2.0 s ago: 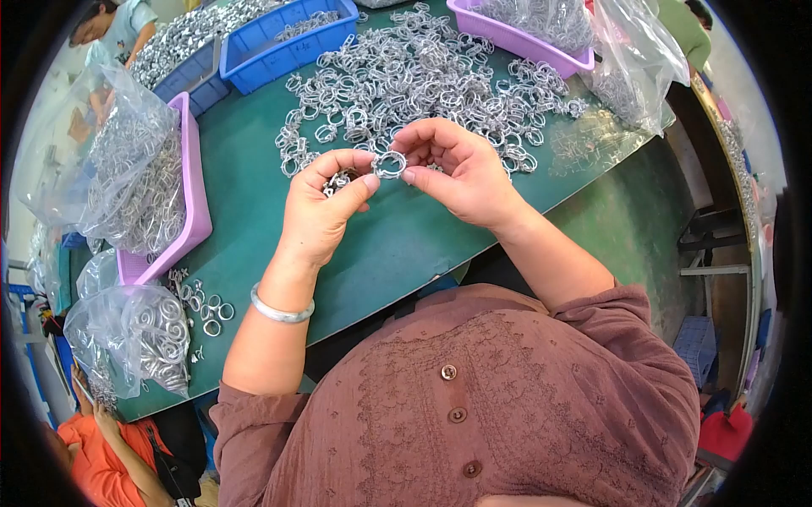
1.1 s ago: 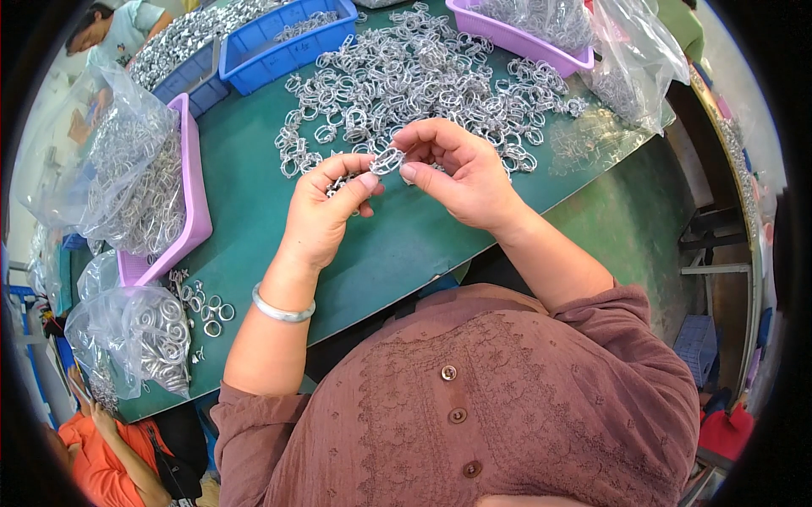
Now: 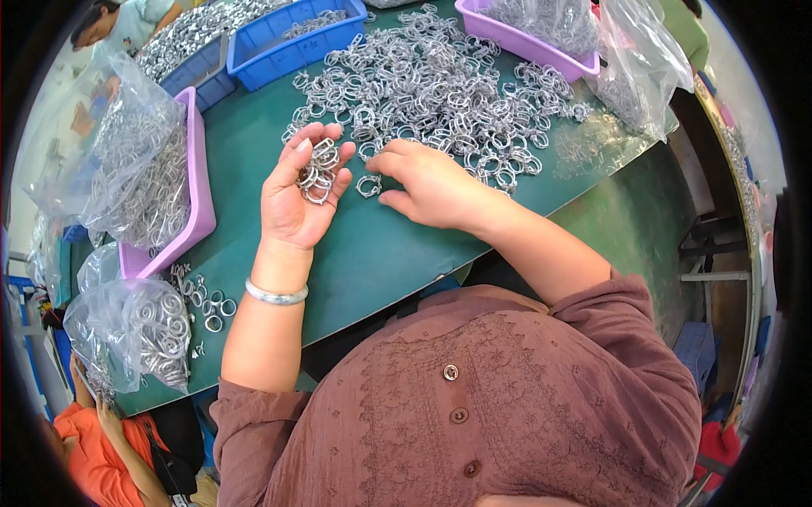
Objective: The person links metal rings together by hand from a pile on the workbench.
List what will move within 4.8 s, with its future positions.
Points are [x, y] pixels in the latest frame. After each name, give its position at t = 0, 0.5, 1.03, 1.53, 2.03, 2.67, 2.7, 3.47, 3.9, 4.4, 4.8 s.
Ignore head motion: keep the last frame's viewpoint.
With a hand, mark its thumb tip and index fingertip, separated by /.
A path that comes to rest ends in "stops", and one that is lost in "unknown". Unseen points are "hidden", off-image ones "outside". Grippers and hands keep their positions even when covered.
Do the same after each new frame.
bunch of silver rings: [318, 172] [332, 181] [348, 197] [345, 180] [351, 192] [359, 193] [359, 193] [373, 201] stops
silver ring with charm: [369, 186] [371, 155] [373, 154] [382, 159] [393, 184] [395, 170] [395, 170] [403, 164] [397, 163] stops
left hand: [297, 141]/[314, 130] [328, 143]/[337, 137] [369, 165]/[371, 138] [373, 172]/[377, 150] [383, 187]/[394, 174] [393, 192]/[397, 180] [393, 191]/[397, 180] [373, 169]/[392, 174] [370, 164]/[396, 187] [372, 168]/[393, 184] [376, 170]/[391, 180]
right hand: [387, 194]/[377, 172] [391, 171]/[387, 158] [398, 177]/[393, 146] [403, 169]/[396, 145] [403, 176]/[393, 169] [405, 160]/[407, 155] [405, 160]/[407, 156] [415, 158]/[403, 146] stops

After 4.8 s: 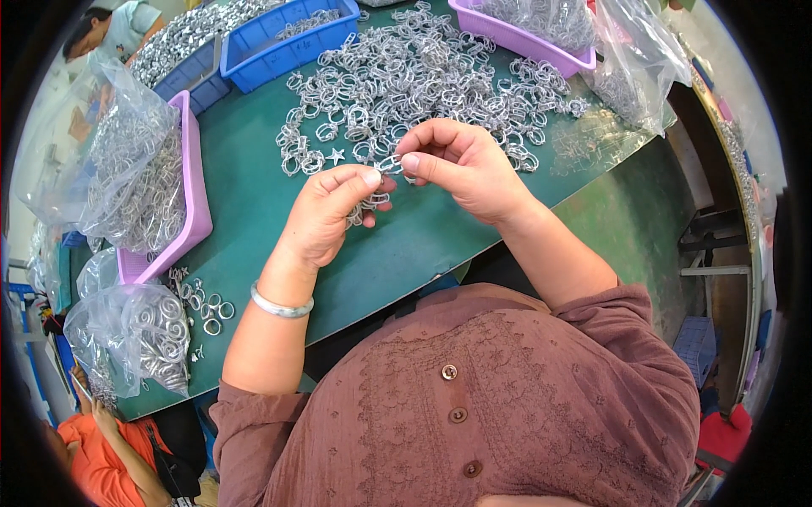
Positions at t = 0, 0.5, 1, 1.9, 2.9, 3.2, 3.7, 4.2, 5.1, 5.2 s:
bunch of silver rings: [365, 207] [349, 192] [351, 191] [351, 191] [352, 190] [352, 187] [361, 182] [291, 137] hidden hidden
large clear plastic bag of rings: [112, 156] [112, 156] [112, 156] [112, 156] [112, 156] [112, 156] [112, 156] [112, 156] [121, 159] [107, 183]
left hand: [370, 170]/[386, 180] [386, 185]/[379, 174] [385, 187]/[380, 171] [384, 188]/[378, 168] [382, 187]/[378, 171] [386, 185]/[379, 165] [394, 180]/[391, 162] [327, 131]/[313, 102] [88, 101]/[80, 114] [39, 127]/[34, 141]
right hand: [407, 161]/[400, 150] [411, 163]/[400, 145] [414, 166]/[399, 143] [414, 167]/[398, 145] [413, 167]/[398, 148] [413, 166]/[398, 151] [414, 184]/[399, 169] [415, 209]/[403, 193] [407, 216]/[395, 201] [402, 221]/[391, 206]

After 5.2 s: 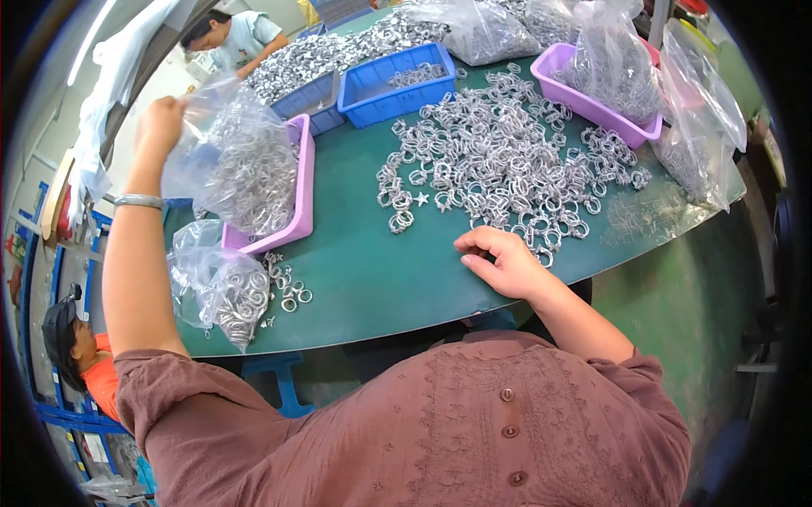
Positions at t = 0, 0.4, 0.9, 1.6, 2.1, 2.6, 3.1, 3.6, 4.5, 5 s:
small silver star charm: [421, 199] [421, 199] [421, 199] [403, 202] [317, 246] [316, 254] [316, 263] stops
large clear plastic bag of rings: [237, 162] [253, 150] stops
silver ring with charm: hidden hidden hidden hidden hidden hidden [523, 236] [532, 257] [466, 249] [467, 251]
left hand: [185, 99]/[176, 107] [214, 90]/[204, 93] [409, 201]/[408, 185] [400, 205]/[404, 204] [312, 247]/[313, 246] [351, 250]/[348, 234] [423, 235]/[428, 215] [457, 241]/[462, 225] [463, 258]/[465, 239] [461, 259]/[465, 238]
right hand: [467, 260]/[461, 246] [470, 257]/[464, 245] [472, 258]/[467, 249] [481, 258]/[476, 248] [482, 255]/[475, 246] [480, 256]/[473, 246] [534, 243]/[531, 231] [543, 273]/[546, 267] [478, 262]/[473, 256] [477, 260]/[474, 240]

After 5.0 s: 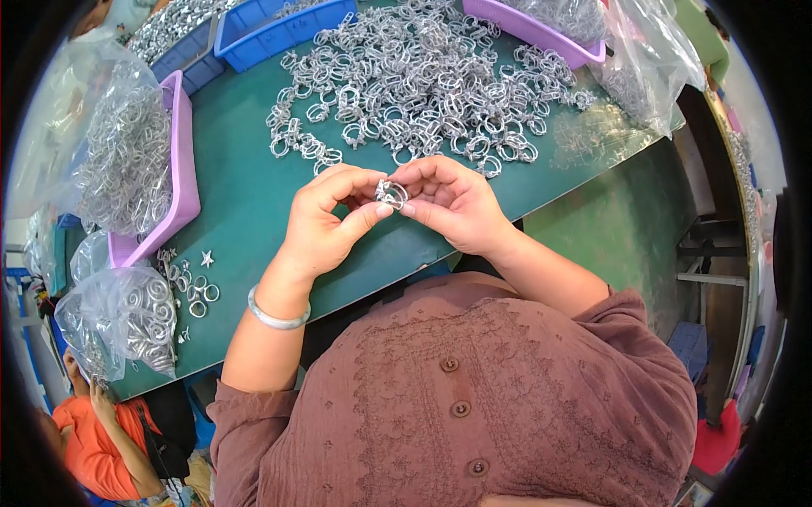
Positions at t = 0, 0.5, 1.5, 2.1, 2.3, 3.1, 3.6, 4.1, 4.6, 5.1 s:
silver ring with charm: [391, 195] [499, 112] hidden hidden hidden hidden hidden hidden hidden hidden
silver ring with charm: hidden hidden [434, 170] [405, 162] [395, 172] [391, 180] stops
left hand: [385, 207]/[386, 180] [366, 211]/[366, 184] [368, 198]/[370, 179] [384, 202]/[381, 179] [384, 202]/[380, 177] [384, 201]/[382, 179] [380, 206]/[379, 180] [383, 204]/[379, 175] [384, 203]/[380, 175] [379, 205]/[378, 191]
right hand: [406, 205]/[398, 180] [501, 126]/[508, 105] [435, 185]/[443, 168] [421, 166]/[422, 155] [410, 178]/[411, 166] [409, 193]/[403, 164] [410, 193]/[403, 161] [410, 197]/[404, 161] [411, 182]/[397, 167] [410, 188]/[399, 172]

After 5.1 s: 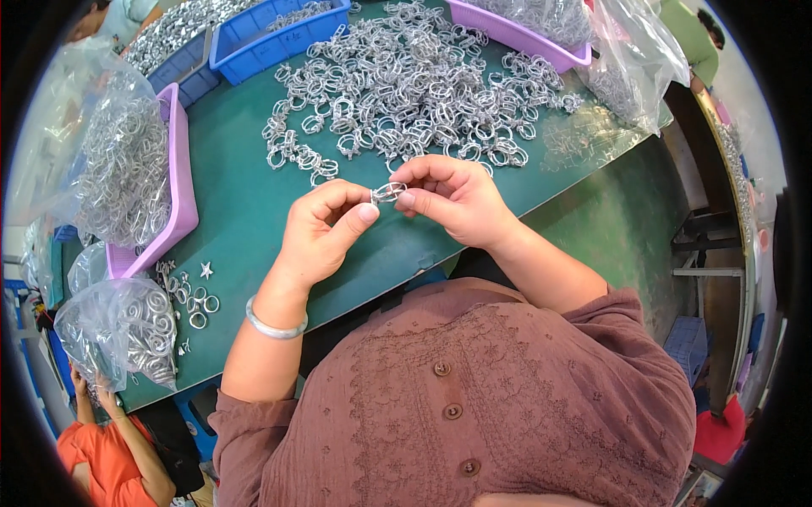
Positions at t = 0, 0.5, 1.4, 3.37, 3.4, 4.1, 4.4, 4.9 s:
silver ring with charm: [388, 193] [387, 197] [384, 195] hidden hidden [351, 233] [351, 234] hidden
left hand: [375, 213]/[373, 200] [378, 213]/[374, 195] [374, 213]/[373, 191] [371, 203]/[378, 200] [371, 203]/[378, 200] [366, 197]/[379, 202] [364, 195]/[380, 200] [372, 205]/[381, 201]
right hand: [404, 195]/[393, 180] [406, 208]/[390, 179] [405, 204]/[392, 181] [404, 212]/[397, 185] stops

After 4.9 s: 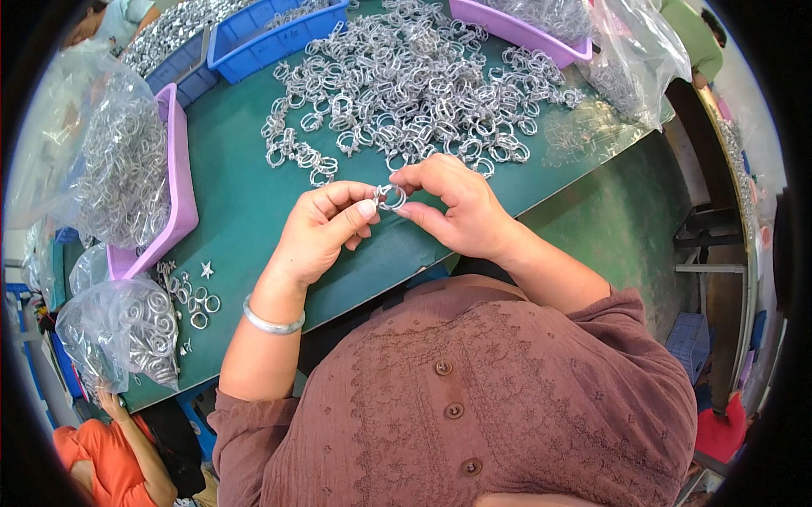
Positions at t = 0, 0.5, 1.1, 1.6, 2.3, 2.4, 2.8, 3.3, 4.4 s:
silver ring with charm: [391, 196] [391, 199] [389, 195] [403, 188] [660, 19] hidden hidden hidden hidden
silver ring with charm: hidden hidden hidden hidden hidden hidden hidden [426, 161] [376, 190]
left hand: [372, 202]/[381, 198] [373, 204]/[380, 195] [380, 217]/[374, 171] [379, 215]/[374, 169] [364, 203]/[362, 182] [358, 197]/[360, 178] [366, 203]/[367, 182] [364, 196]/[365, 170] [372, 207]/[364, 176]
right hand: [405, 210]/[401, 185] [408, 206]/[401, 185] [409, 205]/[402, 173] [419, 197]/[409, 168] [652, 9]/[665, 2] [604, 26]/[606, 13] [451, 121]/[458, 114] [430, 146]/[430, 135] [398, 200]/[389, 180]

